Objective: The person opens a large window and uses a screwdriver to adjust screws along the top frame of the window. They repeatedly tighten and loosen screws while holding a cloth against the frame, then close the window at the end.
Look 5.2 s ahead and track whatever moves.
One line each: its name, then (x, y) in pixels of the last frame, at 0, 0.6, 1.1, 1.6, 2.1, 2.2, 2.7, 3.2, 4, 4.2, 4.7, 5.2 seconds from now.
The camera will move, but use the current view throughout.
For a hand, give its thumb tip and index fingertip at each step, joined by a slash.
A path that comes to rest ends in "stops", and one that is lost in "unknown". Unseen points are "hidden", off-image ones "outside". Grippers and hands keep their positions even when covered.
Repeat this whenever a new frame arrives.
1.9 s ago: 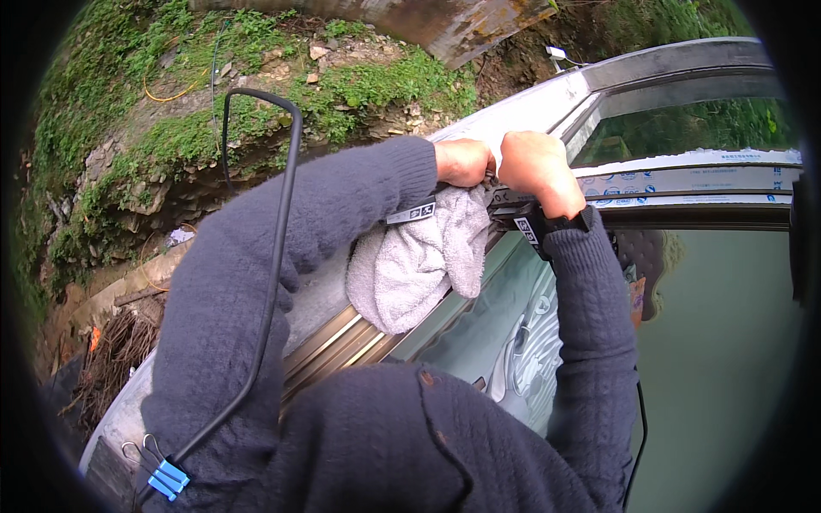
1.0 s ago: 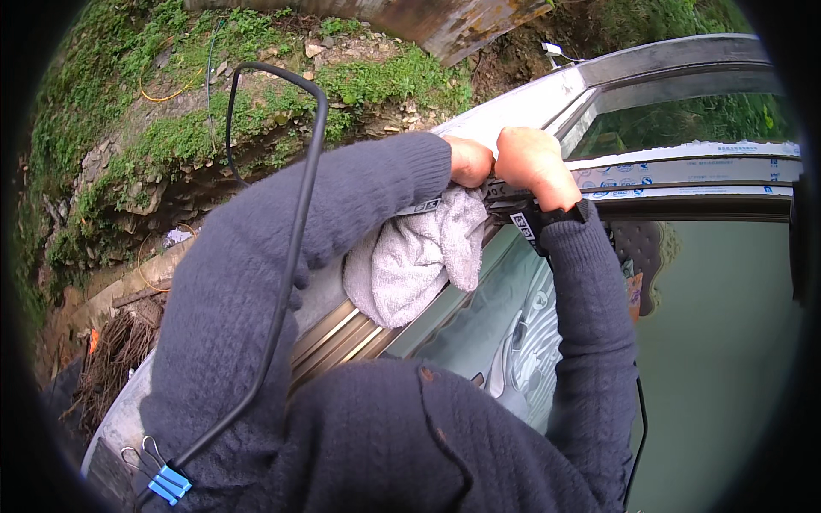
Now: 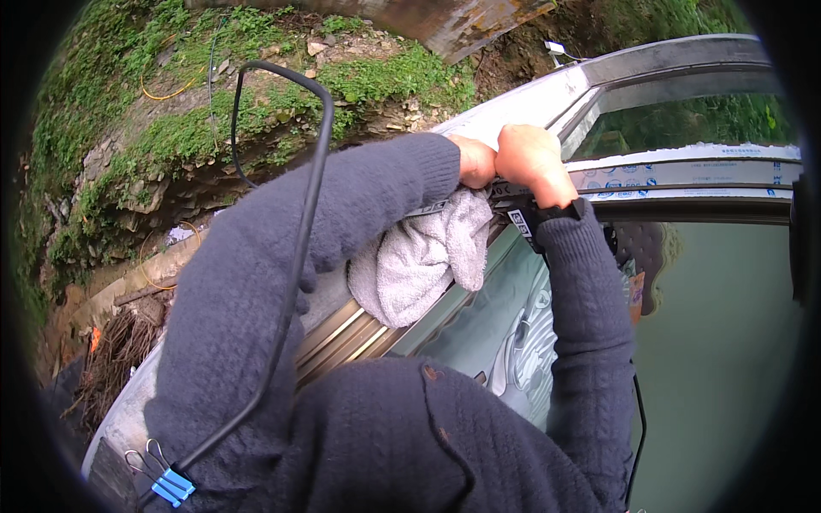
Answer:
light gray terry cloth: (419, 256) (418, 256) (420, 255) (416, 254) (419, 249) (417, 244) (420, 244) (424, 246) (412, 238) (404, 237) (391, 244) (381, 244)
red-handled screwdriver: (508, 165) (506, 168) (504, 170) (503, 171) (527, 155) (538, 151) (532, 137) (545, 123) (508, 210) (494, 204) hidden hidden
left hand: (481, 182)/(483, 175) (481, 178)/(486, 175) (485, 181)/(485, 177) (477, 179)/(479, 173) (461, 172)/(472, 165) (457, 165)/(471, 158) (492, 161)/(510, 159) (467, 173)/(469, 166) (472, 167)/(485, 156) (469, 169)/(482, 161) (479, 158)/(479, 152) (468, 172)/(475, 168)
right hand: (506, 155)/(509, 154) (514, 152)/(520, 149) (515, 160)/(519, 156) (517, 155)/(519, 154) (536, 153)/(534, 152) (547, 152)/(545, 151) (544, 154)/(544, 151) (550, 126)/(550, 126) (510, 238)/(514, 224) (491, 230)/(495, 225) (447, 217)/(457, 214) (440, 205)/(438, 207)

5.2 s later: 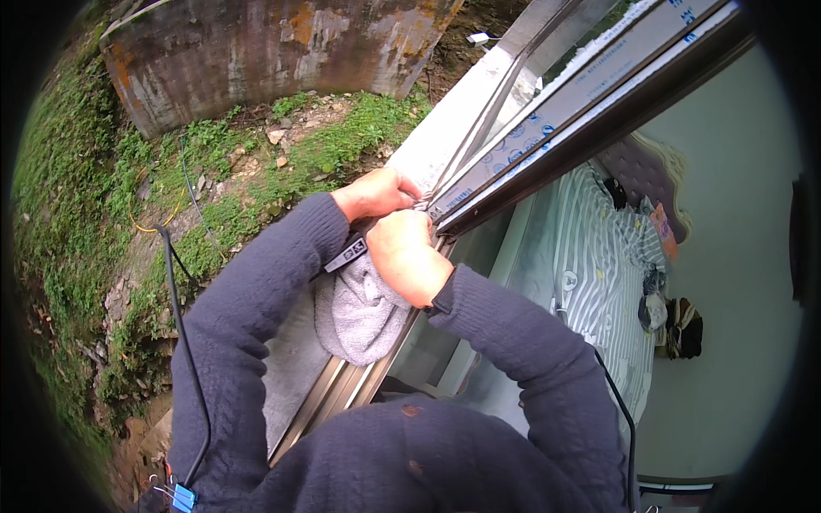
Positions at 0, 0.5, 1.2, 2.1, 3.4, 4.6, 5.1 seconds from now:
light gray terry cloth: (361, 300) (357, 298) (377, 292) (373, 293) (383, 293) (388, 298) (385, 301)
red-handled screwdriver: hidden hidden (476, 194) (482, 224) (446, 262) (442, 253) (441, 252)
left hand: (410, 205)/(417, 198) (403, 208)/(424, 198) (402, 222)/(420, 218) (389, 237)/(397, 233) (399, 232)/(403, 222) (405, 230)/(408, 219) (409, 230)/(400, 221)
right hand: (392, 248)/(393, 249) (381, 267)/(383, 269) (487, 212)/(483, 195) (489, 234)/(487, 219) (451, 270)/(449, 255) (439, 257)/(441, 243) (439, 259)/(439, 247)

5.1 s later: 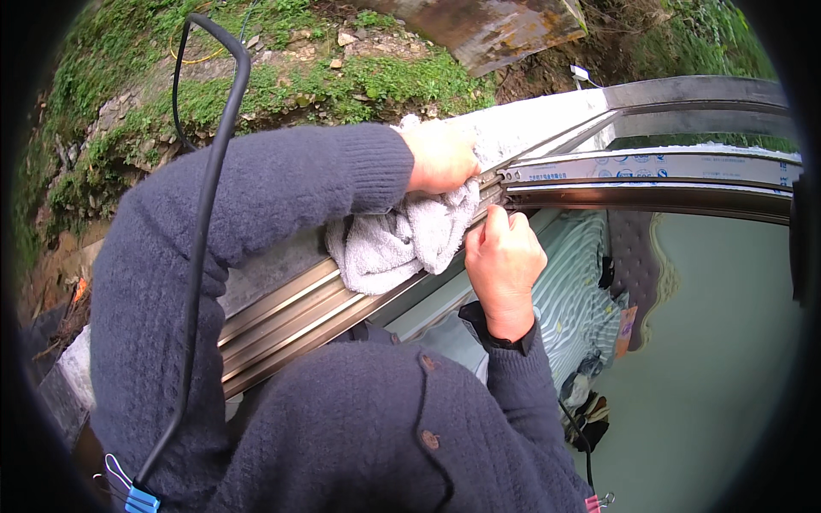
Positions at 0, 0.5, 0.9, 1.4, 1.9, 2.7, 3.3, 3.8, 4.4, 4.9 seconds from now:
light gray terry cloth: (402, 233) (391, 236) (389, 231) (389, 229) stops
red-handled screwdriver: (489, 219) (470, 214) (456, 211) (463, 213) (472, 210) (472, 209) (481, 218) (478, 218) (478, 226) (484, 221)
left hand: (470, 180)/(462, 168) (460, 181)/(464, 176) (448, 180)/(460, 177) (444, 176)/(459, 176) (444, 174)/(458, 172) stops
right hand: (482, 225)/(491, 214) (467, 210)/(469, 210) (460, 214)/(470, 213) (461, 211)/(474, 202) (464, 210)/(480, 199) (471, 207)/(480, 204) (475, 214)/(486, 209) (477, 214)/(490, 207) (476, 224)/(488, 217) (481, 218)/(492, 212)

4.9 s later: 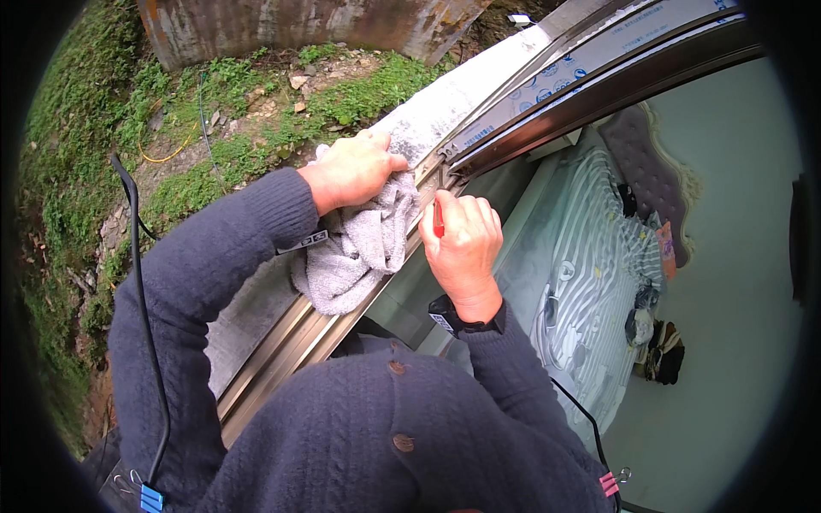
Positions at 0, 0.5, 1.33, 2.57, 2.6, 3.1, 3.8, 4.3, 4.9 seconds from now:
red-handled screwdriver: (437, 208) (442, 205) hidden (473, 213) (473, 211) (469, 219) (478, 209) (474, 252) (461, 228)
left hand: (386, 176)/(402, 169) (392, 175)/(408, 170) (394, 179)/(409, 173) (402, 174)/(416, 170) (402, 174)/(415, 169) (397, 173)/(412, 169) (393, 173)/(409, 169) (406, 164)/(417, 153) (451, 177)/(436, 165)
right hand: (434, 206)/(441, 196) (438, 210)/(444, 196) (407, 193)/(410, 191) (464, 219)/(471, 203) (463, 218)/(471, 202) (456, 228)/(465, 212) (468, 217)/(478, 205) (465, 266)/(476, 250) (452, 237)/(462, 227)

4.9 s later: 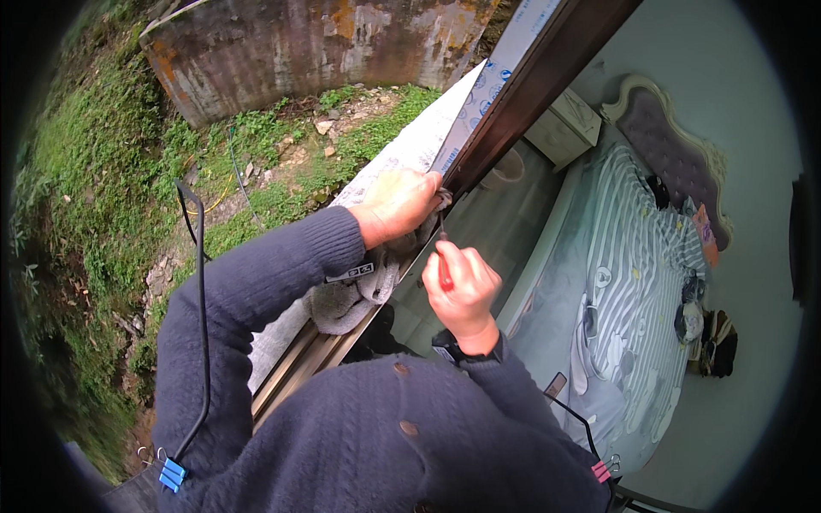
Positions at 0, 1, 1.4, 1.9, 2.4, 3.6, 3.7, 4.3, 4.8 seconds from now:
light gray terry cloth: (358, 280) (357, 284) (360, 287) (357, 286) (358, 285) (368, 274) (379, 266) (468, 164) (420, 225)
red-handled screwdriver: (444, 249) (434, 240) (434, 254) (425, 247) (437, 238) (447, 245) (455, 239) (515, 194) (458, 259)
left hand: (439, 202)/(424, 194) (427, 224)/(429, 211) (412, 232)/(411, 226) (417, 223)/(424, 214) (432, 201)/(440, 192) (444, 193)/(447, 186) (453, 184)/(453, 178) (504, 74)/(495, 68) (438, 183)/(437, 171)
right hand: (438, 258)/(442, 248) (436, 238)/(437, 228) (430, 254)/(433, 244) (423, 247)/(428, 239) (433, 239)/(439, 228) (444, 246)/(449, 235) (449, 237)/(456, 226) (498, 181)/(523, 166) (449, 254)/(455, 246)

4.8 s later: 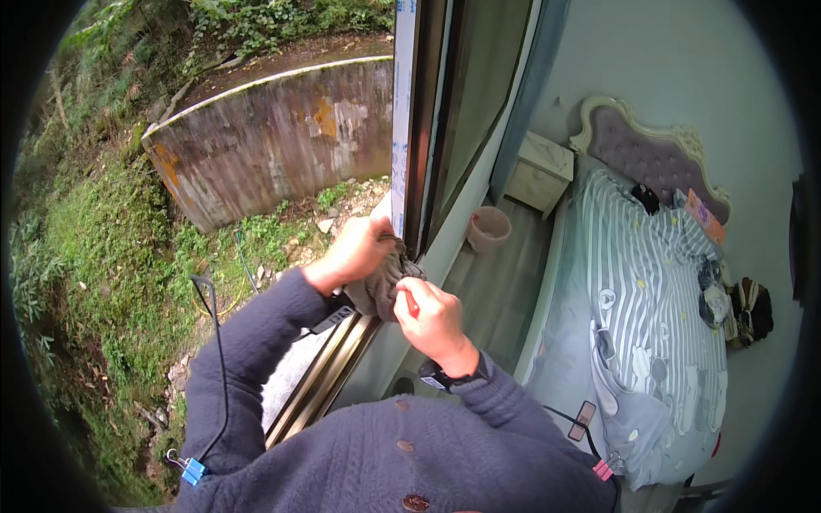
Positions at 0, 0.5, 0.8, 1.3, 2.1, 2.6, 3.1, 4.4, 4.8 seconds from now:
light gray terry cloth: (382, 278) (350, 319) (352, 332) (364, 338) (370, 341) (370, 342) (369, 337) (300, 338) (305, 347)
red-handled screwdriver: (409, 295) (444, 318) (437, 308) (437, 271) (428, 252) (422, 255) (437, 261) (383, 292) (330, 281)
left hand: (390, 244)/(388, 235) (371, 264)/(375, 257) (390, 267)/(388, 265) (392, 270)/(391, 274) (390, 277)/(395, 272) (385, 280)/(390, 273) (384, 277)/(388, 271) (269, 320)/(274, 307) (282, 335)/(286, 323)
right hand: (402, 293)/(404, 285) (440, 331)/(443, 319) (436, 318)/(440, 302) (435, 269)/(437, 261) (430, 254)/(430, 241) (421, 260)/(420, 249) (439, 263)/(438, 254) (388, 310)/(384, 300) (318, 304)/(325, 313)

